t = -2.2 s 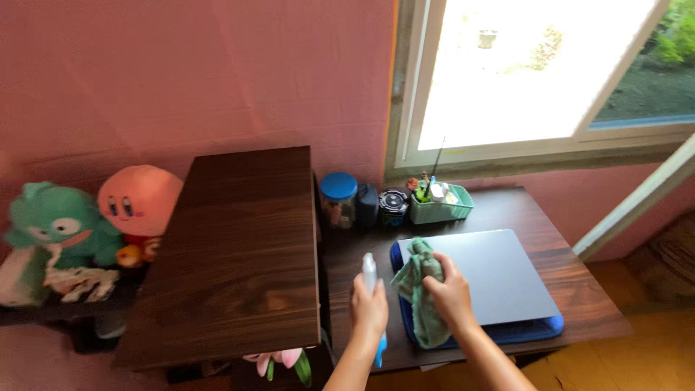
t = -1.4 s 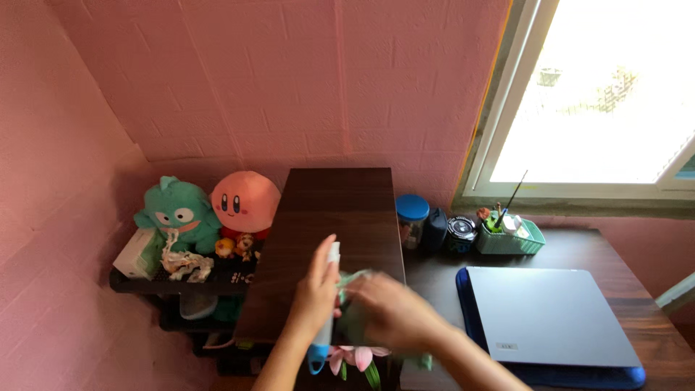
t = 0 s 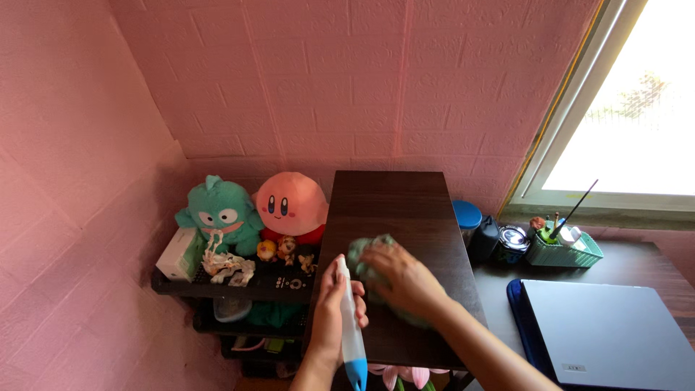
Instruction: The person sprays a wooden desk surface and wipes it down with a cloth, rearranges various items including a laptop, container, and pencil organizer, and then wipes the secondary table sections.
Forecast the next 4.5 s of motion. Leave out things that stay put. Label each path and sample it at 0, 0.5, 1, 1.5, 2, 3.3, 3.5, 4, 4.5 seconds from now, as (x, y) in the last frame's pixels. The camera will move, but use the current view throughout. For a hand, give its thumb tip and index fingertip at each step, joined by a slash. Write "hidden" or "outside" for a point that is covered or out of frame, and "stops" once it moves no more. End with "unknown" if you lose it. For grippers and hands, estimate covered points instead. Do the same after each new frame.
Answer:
white spray bottle with blue base: (350, 325) (341, 285) (335, 275) (333, 278) (334, 278) (338, 286) (338, 287) (333, 294) (281, 323)
green cleaning cloth: (380, 274) (425, 208) (346, 199) (381, 190) (347, 207) (428, 221) (427, 251) (421, 314) (327, 334)
left hand: (340, 273)/(343, 257) (336, 241)/(333, 228) (329, 238)/(324, 227) (325, 240)/(320, 229) (327, 240)/(324, 229) (336, 242)/(333, 225) (335, 243)/(334, 226) (332, 250)/(329, 233) (281, 269)/(280, 244)
right hand: (371, 285)/(364, 255) (412, 202)/(420, 189) (333, 203)/(331, 185) (371, 193)/(376, 174) (333, 215)/(325, 198) (417, 230)/(421, 213) (415, 259)/(418, 237) (405, 334)/(404, 295) (293, 367)/(289, 331)

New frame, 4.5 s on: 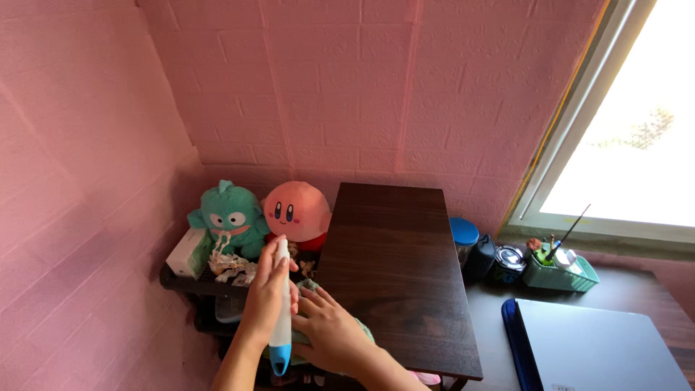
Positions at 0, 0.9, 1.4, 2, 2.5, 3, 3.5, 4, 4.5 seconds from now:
white spray bottle with blue base: (281, 308) (322, 311) (381, 287) (453, 352) (427, 336) (391, 338) (395, 302) (406, 311) (457, 356)
green cleaning cloth: (323, 323) (417, 293) (409, 305) (391, 295) (328, 273) (309, 278) (309, 278) (319, 275) (372, 271)
left hand: (285, 259)/(286, 237) (341, 281)/(341, 260) (394, 261)/(368, 237) (412, 320)/(403, 274) (321, 264)/(323, 259) (310, 270)/(304, 248) (311, 267)/(304, 245) (320, 265)/(314, 242) (396, 279)/(392, 251)
right hand: (289, 350)/(288, 318) (399, 297)/(409, 271) (380, 271)/(389, 244) (423, 303)/(448, 258) (407, 310)/(412, 280) (375, 312)/(375, 280) (383, 268)/(384, 237) (391, 277)/(393, 252) (460, 312)/(478, 291)

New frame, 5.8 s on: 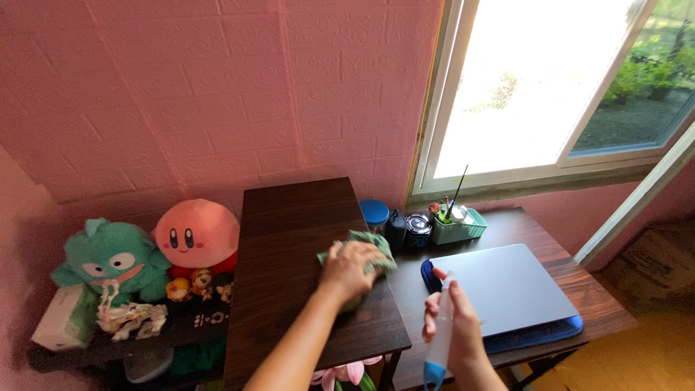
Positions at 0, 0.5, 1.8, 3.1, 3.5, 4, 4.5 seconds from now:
white spray bottle with blue base: (441, 332) (441, 333) (390, 316) (373, 293) (375, 262) (349, 231) (325, 224)
green cleaning cloth: (361, 261) (382, 332) (258, 291) (310, 253) (304, 224) (274, 245) (270, 243)
left hand: (380, 272)/(384, 259) (414, 364)/(420, 343) (275, 285)/(268, 265) (333, 256)/(336, 238) (320, 208)/(311, 200) (261, 216)/(260, 216) (255, 218)/(252, 216)
right hand: (453, 280)/(433, 272) (450, 274)/(430, 267) (386, 258)/(372, 257) (365, 252)/(368, 239) (352, 240)/(351, 215) (323, 213)/(316, 191) (302, 210)/(291, 184)

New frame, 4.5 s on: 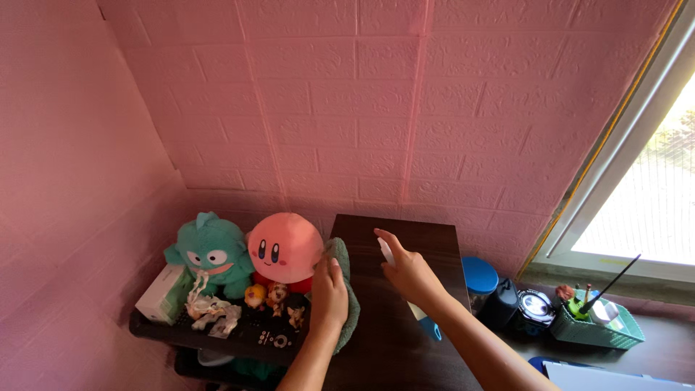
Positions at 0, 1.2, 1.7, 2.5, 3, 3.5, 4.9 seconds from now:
white spray bottle with blue base: (409, 292) (497, 343) (514, 338) (489, 318) (478, 319) (479, 318) (473, 324)
green cleaning cloth: (342, 291) (448, 337) (443, 282) (432, 242) (372, 235) (338, 249) (414, 252)
left hand: (333, 260)/(331, 253) (476, 385)/(487, 359) (470, 301)/(472, 288) (459, 236)/(452, 224) (394, 225)/(386, 215) (353, 239)/(343, 225) (436, 252)/(440, 238)
right hand: (386, 267)/(381, 232) (491, 299)/(495, 280) (506, 295)/(514, 272) (468, 284)/(473, 256) (458, 278)/(465, 254) (454, 278)/(463, 251) (455, 285)/(461, 258)

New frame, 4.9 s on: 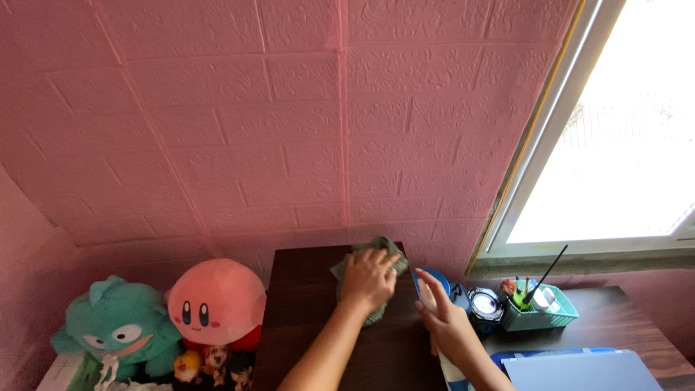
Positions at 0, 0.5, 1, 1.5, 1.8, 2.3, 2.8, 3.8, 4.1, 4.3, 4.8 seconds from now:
white spray bottle with blue base: (442, 345) (458, 344) (436, 359) (441, 356) (452, 352) outside outside outside outside outside outside
green cleaning cloth: (370, 274) (395, 345) (327, 310) (286, 331) (308, 357) outside outside (266, 383) outside outside outside
left hand: (392, 270)/(394, 253) (427, 385)/(434, 358) (348, 306)/(347, 282) (303, 324)/(297, 300) (333, 354)/(330, 327) outside outside (279, 362)/(270, 328) outside/(257, 378) outside outside
right hand: (418, 305)/(419, 274) (445, 297)/(449, 265) (406, 308)/(410, 280) (418, 305)/(415, 279) (440, 304)/(431, 276) (482, 368)/(466, 327) outside outside outside outside outside

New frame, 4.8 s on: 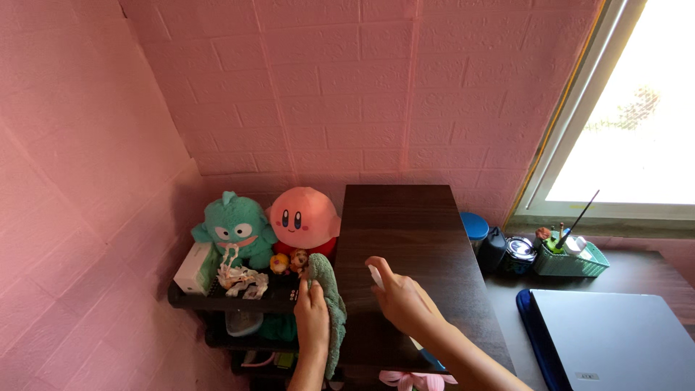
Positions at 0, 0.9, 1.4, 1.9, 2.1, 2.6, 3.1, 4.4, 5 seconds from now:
white spray bottle with blue base: (406, 323) (525, 360) (518, 371) (542, 365) (515, 355) (510, 362) (510, 362) (588, 353) (544, 315)
green cleaning cloth: (328, 308) (349, 265) (441, 302) (457, 341) (419, 338) (335, 338) (343, 350) (461, 316) (438, 246)
left hand: (314, 280)/(306, 272) (362, 252)/(360, 236) (483, 310)/(474, 283) (494, 371)/(502, 347) (456, 358)/(459, 331) (349, 316)/(341, 293) (335, 314)/(320, 300) (507, 322)/(495, 295) (467, 239)/(462, 232)
right hand: (375, 289)/(372, 261) (507, 308)/(518, 284) (511, 330)/(518, 297) (548, 314)/(558, 285) (517, 304)/(530, 274) (502, 308)/(516, 278) (501, 311)/(511, 276) (588, 304)/(597, 277) (538, 279)/(549, 260)

